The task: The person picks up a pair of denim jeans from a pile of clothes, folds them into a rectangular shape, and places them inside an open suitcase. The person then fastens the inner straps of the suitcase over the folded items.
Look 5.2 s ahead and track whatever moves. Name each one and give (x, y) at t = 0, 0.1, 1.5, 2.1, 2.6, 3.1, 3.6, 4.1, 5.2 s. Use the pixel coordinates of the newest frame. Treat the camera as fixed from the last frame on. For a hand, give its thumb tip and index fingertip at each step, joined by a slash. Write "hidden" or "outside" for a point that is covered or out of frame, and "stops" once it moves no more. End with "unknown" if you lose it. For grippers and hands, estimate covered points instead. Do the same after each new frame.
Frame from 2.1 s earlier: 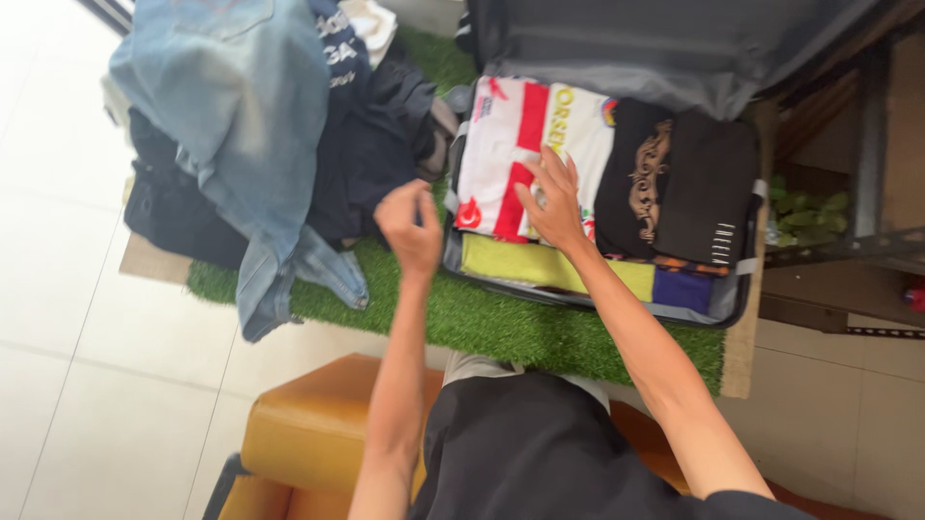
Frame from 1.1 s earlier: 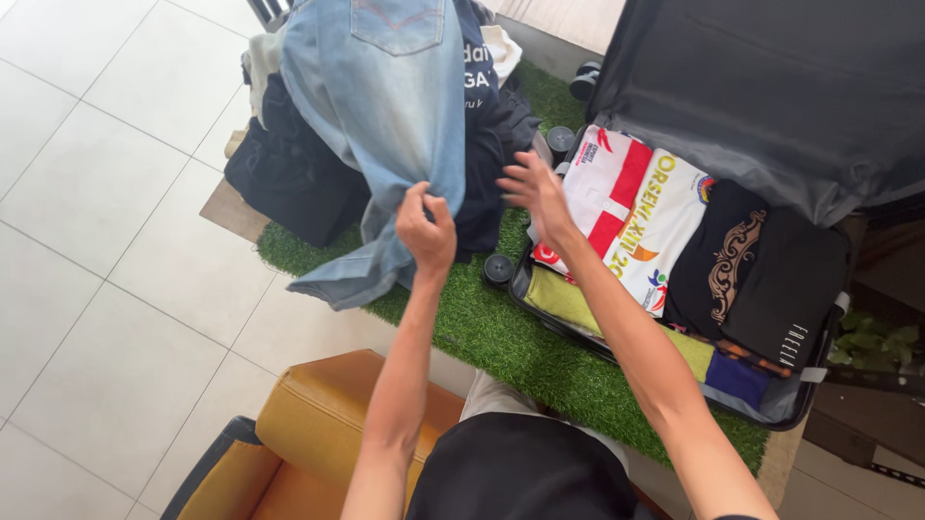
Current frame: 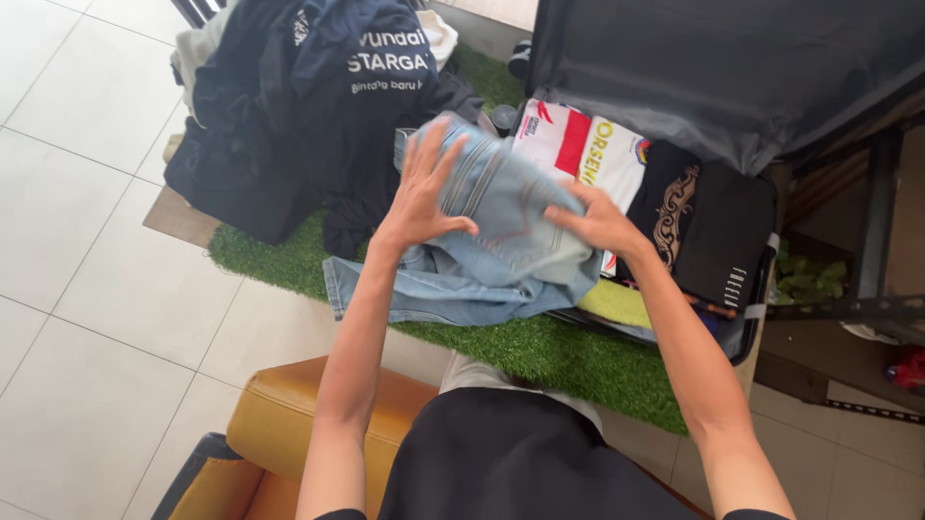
light blue denim jeans: (491, 231) (496, 230) (595, 230) (573, 228) (522, 190) (531, 163) (535, 154) stops
left hand: (481, 233)/(463, 136) (468, 227)/(427, 156) (510, 116)/(501, 100) (487, 170)/(475, 163) (405, 138)/(395, 126) (400, 51)/(398, 38) (429, 57)/(425, 38) (621, 176)/(624, 164) (656, 143)/(664, 113)
right hand: (545, 221)/(539, 191) (566, 213)/(574, 176) (736, 244)/(771, 211) (725, 250)/(732, 235) (666, 190)/(691, 180) (739, 221)/(733, 227) (729, 160)/(744, 155) (689, 284)/(709, 261) (840, 211)/(844, 214)

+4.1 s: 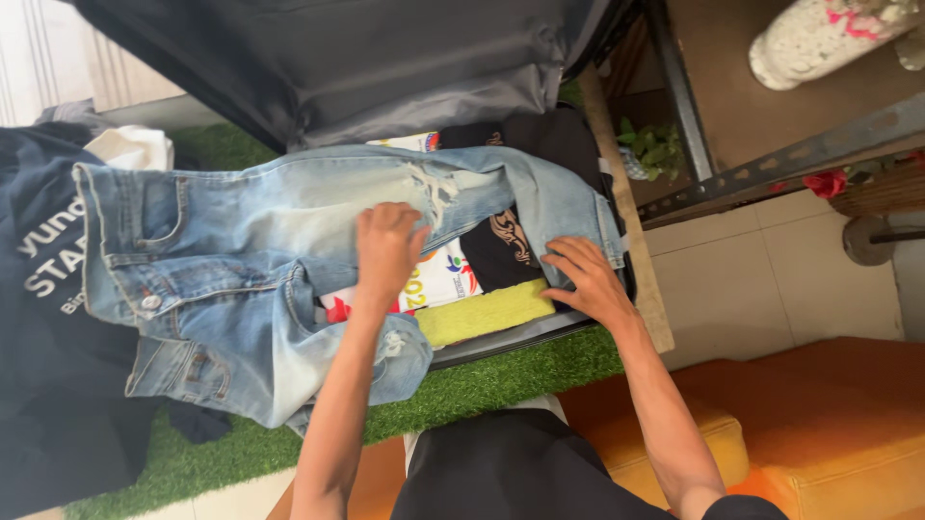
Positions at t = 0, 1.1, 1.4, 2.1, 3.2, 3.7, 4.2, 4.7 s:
light blue denim jeans: (325, 260) (324, 240) (322, 240) (322, 266) (271, 284) (258, 307) (255, 294) (253, 281)
left hand: (421, 230)/(415, 219) (433, 172)/(420, 140) (400, 257)/(380, 219) (230, 311)/(193, 308) (15, 323)/outside (157, 431)/(150, 452) (179, 418)/(175, 416) (162, 404)/(170, 393)
right hand: (545, 290)/(550, 260) (636, 118)/(642, 111) (608, 144)/(600, 150) (535, 176)/(553, 157) (460, 243)/(458, 229) (414, 312)/(419, 300) (410, 288)/(401, 275) (399, 267)/(418, 237)

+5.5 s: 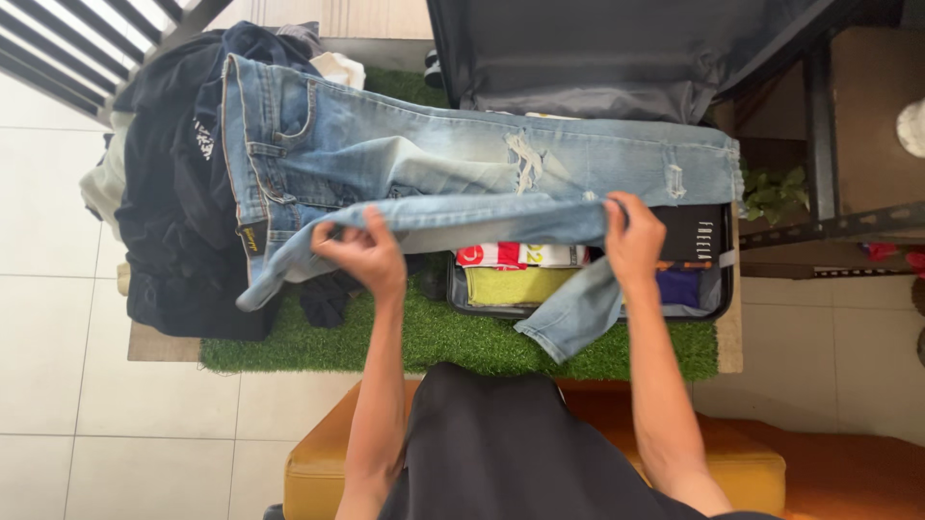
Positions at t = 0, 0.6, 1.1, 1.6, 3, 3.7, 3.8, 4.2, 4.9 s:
light blue denim jeans: (441, 188) (450, 172) (452, 193) (439, 196) (427, 221) (424, 224) (426, 220) (449, 201) (467, 173)
left hand: (370, 214)/(342, 216) (456, 213)/(432, 195) (392, 271)/(337, 261) (286, 313)/(280, 298) (243, 177)/(212, 162) (237, 313)/(245, 306) (208, 288)/(218, 280) (293, 154)/(283, 145) (323, 102)/(310, 103)
right hand: (611, 206)/(610, 197) (562, 225)/(586, 217) (587, 232)/(592, 222) (584, 227)/(594, 228) (577, 258)/(589, 242) (621, 254)/(617, 237) (642, 244)/(634, 229) (665, 203)/(675, 185) (695, 150)/(696, 147)

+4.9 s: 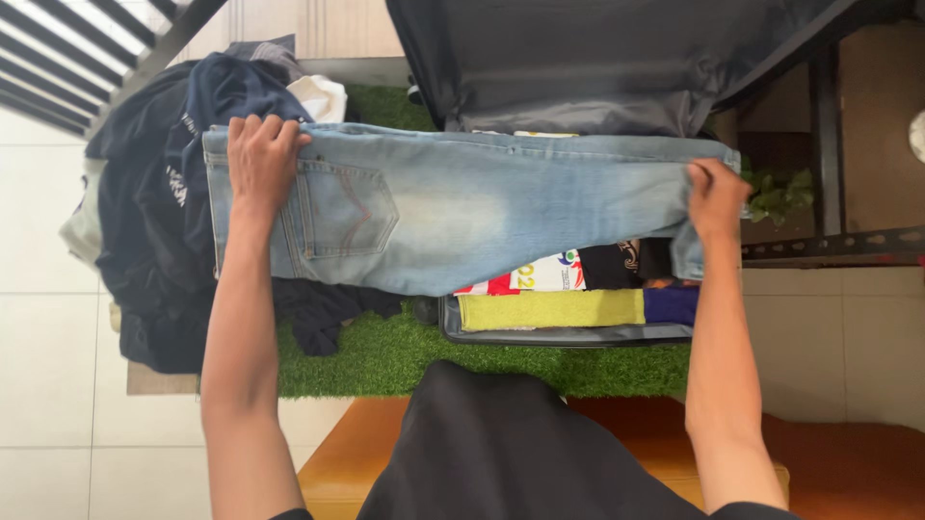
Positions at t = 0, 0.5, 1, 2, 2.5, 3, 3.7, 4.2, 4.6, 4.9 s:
light blue denim jeans: (462, 205) (455, 212) (456, 205) (442, 211) (463, 208) (438, 215) (428, 221) (436, 213) stops
left hand: (308, 137)/(294, 139) (356, 154)/(346, 138) (434, 151)/(431, 132) (347, 161)/(325, 143) (266, 268)/(213, 277) (209, 271)/(199, 284) (211, 260)/(180, 282) (242, 174)/(222, 156) (226, 150)/(213, 133) (271, 214)/(284, 185)
right hand: (698, 167)/(699, 163) (689, 198)/(695, 196) (685, 182)/(730, 153) (750, 182)/(763, 188) (367, 172)/(361, 155) (215, 171)/(218, 137) (196, 171)/(206, 162) (380, 175)/(383, 155) (372, 150)/(377, 140) (363, 220)/(365, 195)

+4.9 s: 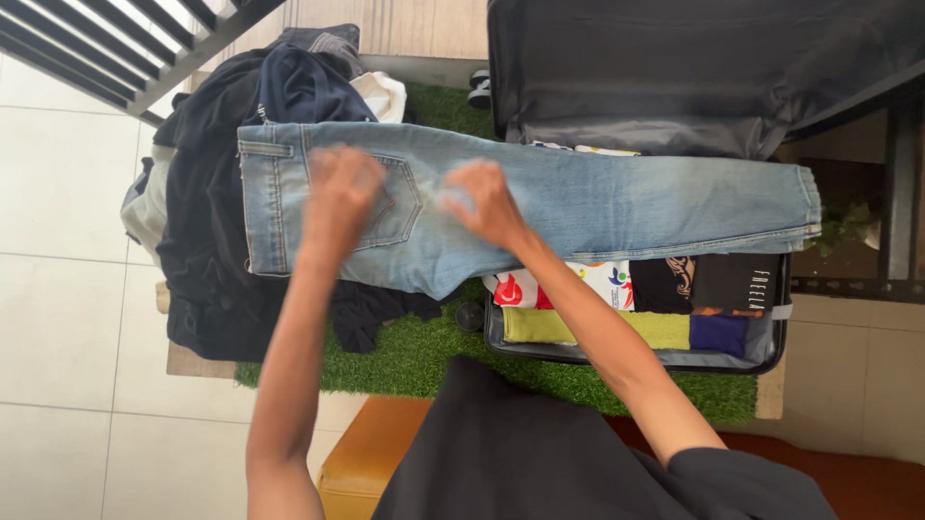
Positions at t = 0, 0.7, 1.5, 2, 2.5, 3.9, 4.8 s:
left hand: (352, 194)/(371, 166) (424, 271)/(431, 231) (427, 241)/(430, 229) (406, 251)/(416, 238) (406, 267)/(410, 251) (311, 163)/(300, 141) (306, 166)/(298, 153)
right hand: (439, 209)/(445, 184) (468, 259)/(456, 253) (473, 234)/(471, 231) (479, 255)/(472, 248) (480, 267)/(487, 257) (469, 270)/(482, 269) (469, 273)/(478, 271)

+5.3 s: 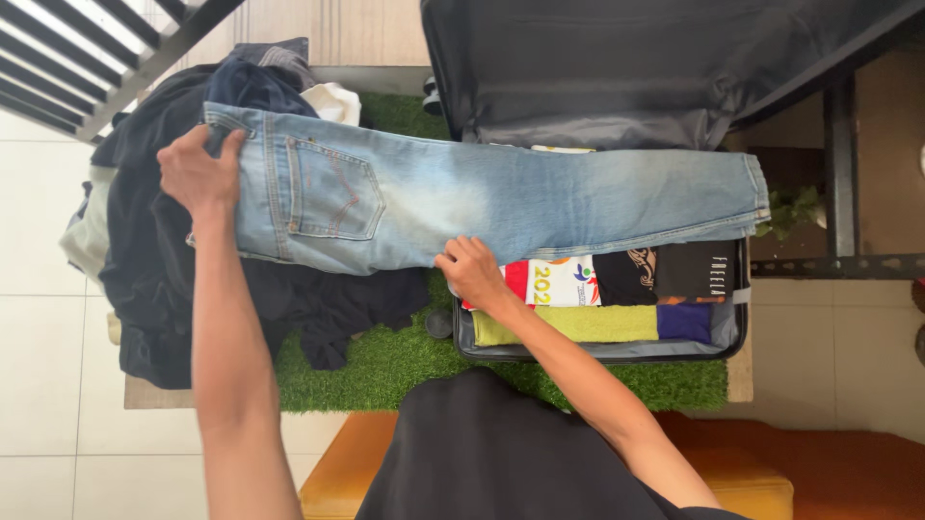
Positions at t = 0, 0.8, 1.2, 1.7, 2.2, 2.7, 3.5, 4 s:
left hand: (238, 132)/(207, 127) (431, 266)/(448, 240) (482, 265)/(498, 250) (542, 271)/(552, 240) (551, 263)/(560, 254) (507, 157)/(506, 142) (584, 212)/(579, 180) (590, 219)/(583, 177)
right hand: (441, 265)/(445, 266) (718, 223)/(719, 223) (744, 215)/(766, 228) (747, 231)/(756, 241) (738, 231)/(746, 243) (749, 185)/(784, 181) (740, 182)/(761, 192) (761, 172)/(760, 172)

